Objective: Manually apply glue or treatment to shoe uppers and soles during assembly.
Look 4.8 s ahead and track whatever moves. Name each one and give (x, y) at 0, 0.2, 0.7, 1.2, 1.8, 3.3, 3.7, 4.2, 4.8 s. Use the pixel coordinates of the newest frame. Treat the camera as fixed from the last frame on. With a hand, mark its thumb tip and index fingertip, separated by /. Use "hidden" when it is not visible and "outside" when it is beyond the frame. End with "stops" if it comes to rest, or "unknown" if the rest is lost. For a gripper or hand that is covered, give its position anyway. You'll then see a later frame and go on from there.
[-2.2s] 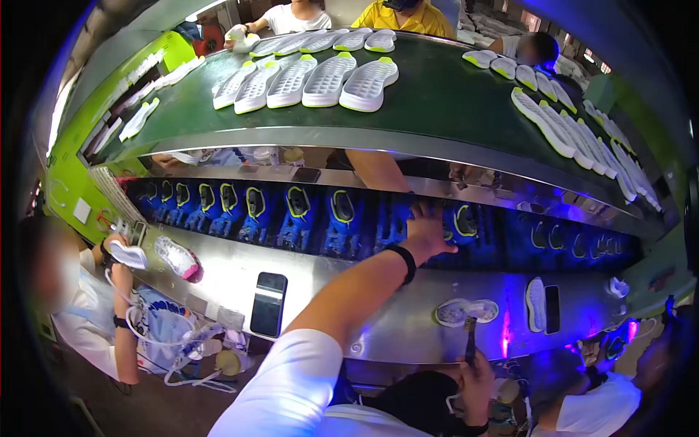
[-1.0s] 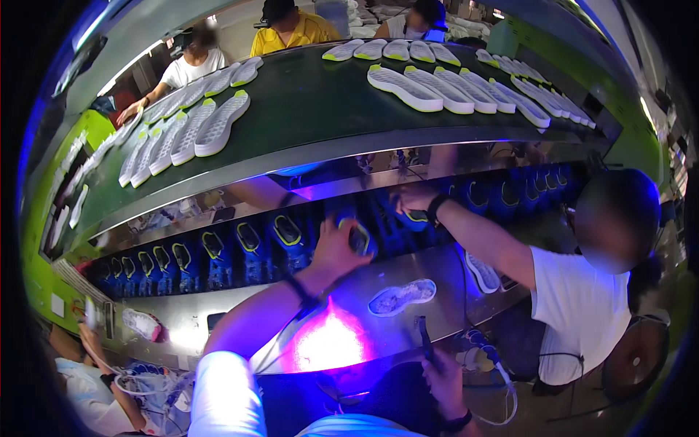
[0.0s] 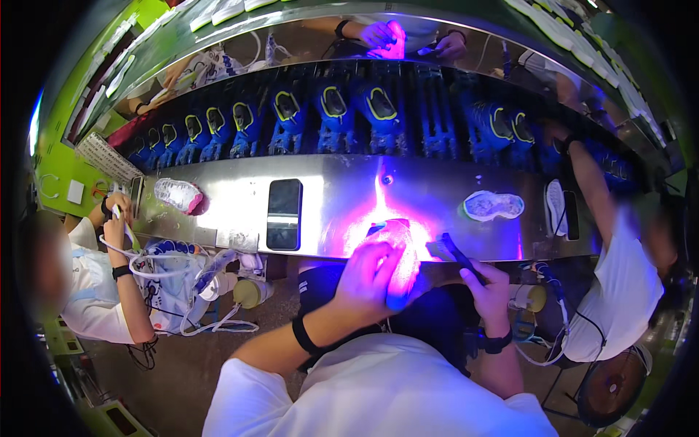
dark-handled glue brush: (459, 257) (435, 250) (435, 271) (443, 290) (471, 295) (475, 253) (477, 268) (491, 283) (481, 300)
blue shoe upper with lime collar: (398, 260) (388, 270) (385, 269) (393, 268) (430, 257) (425, 272) (434, 284) (448, 272) (410, 272)
left hand: (418, 289)/(403, 248) (398, 305)/(396, 274) (384, 304)/(397, 281) (396, 302)/(406, 273) (445, 283)/(450, 247) (419, 316)/(424, 244) (439, 317)/(417, 256) (462, 284)/(429, 250) (413, 260)/(405, 251)
right hand: (464, 271)/(467, 258) (444, 266)/(446, 253) (440, 283)/(441, 273) (449, 301)/(446, 290) (476, 309)/(467, 301) (478, 273)/(478, 255) (484, 288)/(481, 269) (491, 296)/(489, 285) (489, 318)/(491, 299)

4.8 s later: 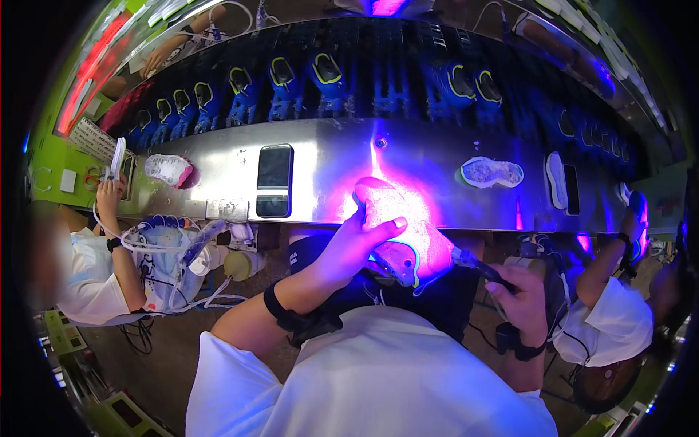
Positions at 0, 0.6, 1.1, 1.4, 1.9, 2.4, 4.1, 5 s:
dark-handled glue brush: (478, 268) (483, 223) (460, 261) (435, 215) (474, 220) (498, 215) (506, 203) (424, 216)
blue shoe upper with lime collar: (402, 235) (411, 224) (385, 240) (368, 218) (374, 127) (342, 73) (321, 76) (321, 76)
blue shoe upper with lime collar: (488, 92) (488, 92) (488, 92) (488, 92) (488, 92) (488, 92) (406, 178) (374, 231)
left hand: (404, 220)/(396, 213) (381, 208)/(415, 236) (364, 219)/(403, 243) (374, 242)/(383, 185) (371, 132)/(353, 115) (360, 60)/(343, 56) (415, 204)/(409, 164) (378, 272)/(384, 244)
right hand: (488, 287)/(489, 267) (494, 241)/(493, 217) (452, 272)/(454, 251) (439, 238)/(446, 215) (476, 245)/(479, 226) (497, 239)/(499, 225) (506, 229)/(507, 216) (433, 232)/(434, 220)

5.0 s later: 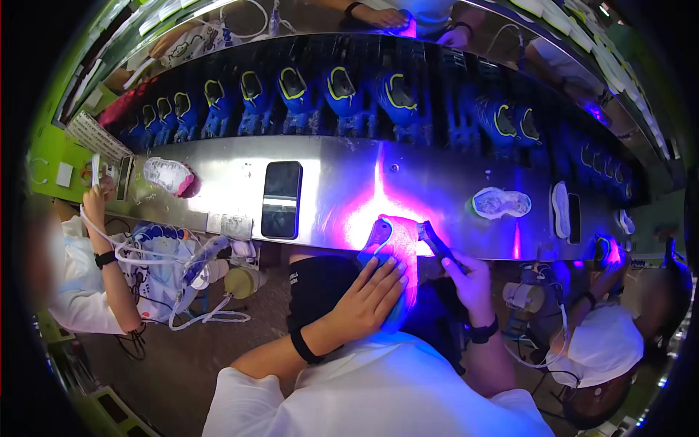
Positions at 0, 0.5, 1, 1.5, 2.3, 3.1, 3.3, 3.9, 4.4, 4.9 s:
dark-handled glue brush: (439, 246) (442, 279) (455, 292) (478, 307) (507, 248) (493, 270) (490, 271) (501, 279) (492, 309) (483, 300)
blue shoe upper with lime collar: (395, 265) (396, 266) (408, 266) (442, 259) (451, 211) (438, 285) (443, 290) (465, 274) (436, 264) (411, 293)
left hand: (394, 303)/(403, 277) (391, 301)/(408, 276) (412, 302)/(423, 266) (459, 290)/(464, 245) (443, 226)/(460, 175) (435, 340)/(444, 258) (447, 324)/(435, 263) (482, 294)/(453, 250) (453, 272)/(417, 224) (388, 272)/(405, 294)
right hand: (447, 262)/(448, 250) (447, 293)/(446, 280) (459, 306)/(456, 293) (481, 321)/(471, 311) (501, 257)/(504, 243) (500, 292)/(497, 274) (496, 293)/(494, 276) (503, 295)/(500, 280) (494, 324)/(495, 308) (495, 320)/(496, 296)

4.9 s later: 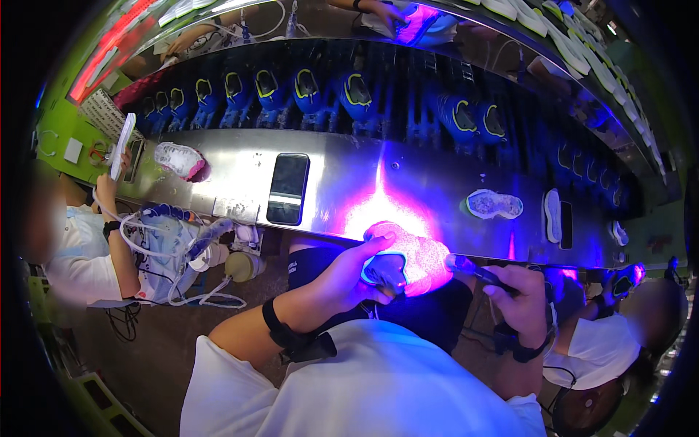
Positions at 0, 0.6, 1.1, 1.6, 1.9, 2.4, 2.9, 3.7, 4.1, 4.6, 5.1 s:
dark-handled glue brush: (475, 271) (485, 251) (488, 220) (473, 253) (504, 238) (517, 225) (513, 226) (537, 232) (525, 232) (486, 251) (417, 229)
blue shoe upper with lime collar: (406, 260) (422, 253) (417, 234) (411, 219) (390, 116) (378, 99) (352, 87) stops
blue shoe upper with lime collar: (460, 120) (460, 120) (460, 120) (460, 120) (460, 120) (460, 120) (438, 101) (383, 91) stops
blue shoe upper with lime collar: (494, 127) (494, 127) (494, 127) (494, 127) (494, 127) (494, 127) (494, 127) (487, 103) (451, 193) (406, 224) (375, 240)
left hand: (386, 237)/(401, 261) (408, 231)/(442, 257) (421, 263)/(423, 199) (429, 227)/(420, 174) (426, 105)/(393, 87) (410, 68)/(395, 58) (466, 122)/(456, 79) (497, 121)/(494, 78) (444, 233)/(469, 191) (418, 244)/(419, 195) (375, 277)/(380, 248)
right hand: (486, 291)/(487, 267) (481, 264)/(483, 244) (492, 241)/(498, 222) (478, 269)/(479, 248) (504, 261)/(506, 247) (516, 247)/(516, 238) (513, 249)/(514, 237) (534, 253)/(533, 245) (524, 248)/(526, 236) (487, 269)/(488, 257) (423, 244)/(423, 236)

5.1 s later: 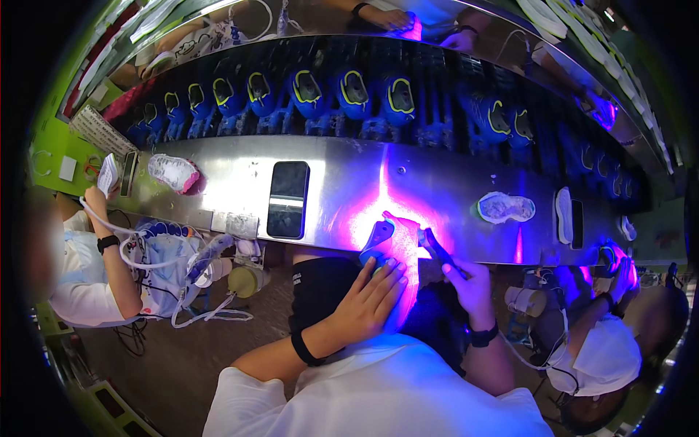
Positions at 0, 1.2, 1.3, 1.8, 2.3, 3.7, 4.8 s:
dark-handled glue brush: (439, 251) (472, 297) (479, 300) (508, 294) (515, 256) (514, 281) (476, 314)
blue shoe upper with lime collar: (395, 265) (435, 268) (445, 268) (480, 241) (457, 208) (474, 293) (403, 286)
left hand: (398, 308)/(404, 278) (445, 304)/(454, 268) (457, 303)/(464, 267) (500, 267)/(497, 222) (485, 239)/(476, 183) (483, 314)/(444, 252) (412, 273)/(403, 244)
right hand: (446, 267)/(445, 258) (474, 311)/(470, 304) (481, 313)/(477, 307) (505, 310)/(502, 302) (514, 271)/(517, 258) (515, 299)/(514, 285) (477, 333)/(481, 316)

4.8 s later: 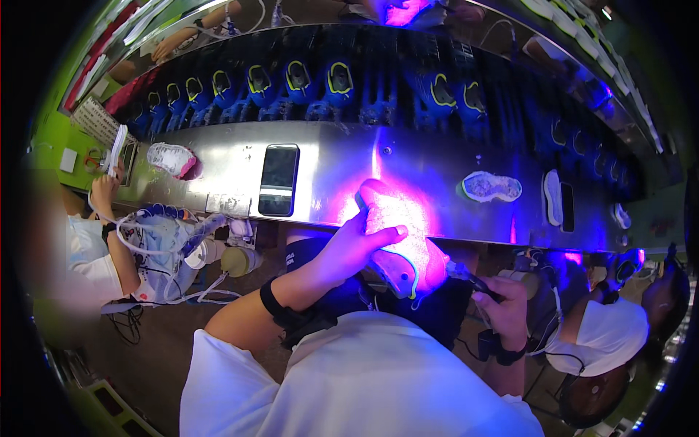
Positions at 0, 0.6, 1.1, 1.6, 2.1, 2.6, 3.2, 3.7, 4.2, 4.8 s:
dark-handled glue brush: (472, 280) (490, 244) (477, 252) (472, 203) (490, 239) (515, 223) (518, 213) (532, 226) (526, 222) (468, 223)
blue shoe upper with lime collar: (400, 243) (413, 241) (417, 243) (417, 223) (395, 128) (371, 79) (365, 73) stops
blue shoe upper with lime collar: (438, 95) (438, 95) (438, 95) (438, 95) (438, 95) (438, 95) (415, 78) (408, 78) stops
blue shoe upper with lime collar: (473, 103) (473, 103) (473, 103) (473, 103) (473, 103) (473, 103) (473, 103) (461, 91) (417, 207) (422, 240)
left hand: (408, 229)/(399, 209) (387, 218)/(416, 235) (394, 226)/(437, 256) (416, 261)/(416, 179) (405, 129)/(375, 110) (391, 55)/(376, 46) (437, 94)/(423, 49) (477, 113)/(466, 69) (444, 224)/(450, 186) (439, 285)/(438, 240)
right hand: (474, 298)/(477, 282) (498, 263)/(501, 239) (476, 267)/(478, 246) (474, 226)/(479, 208) (493, 257)/(495, 238) (514, 246)/(516, 233) (518, 236)/(519, 222) (529, 251)/(531, 239) (525, 241)/(524, 230) (477, 239)/(478, 226)

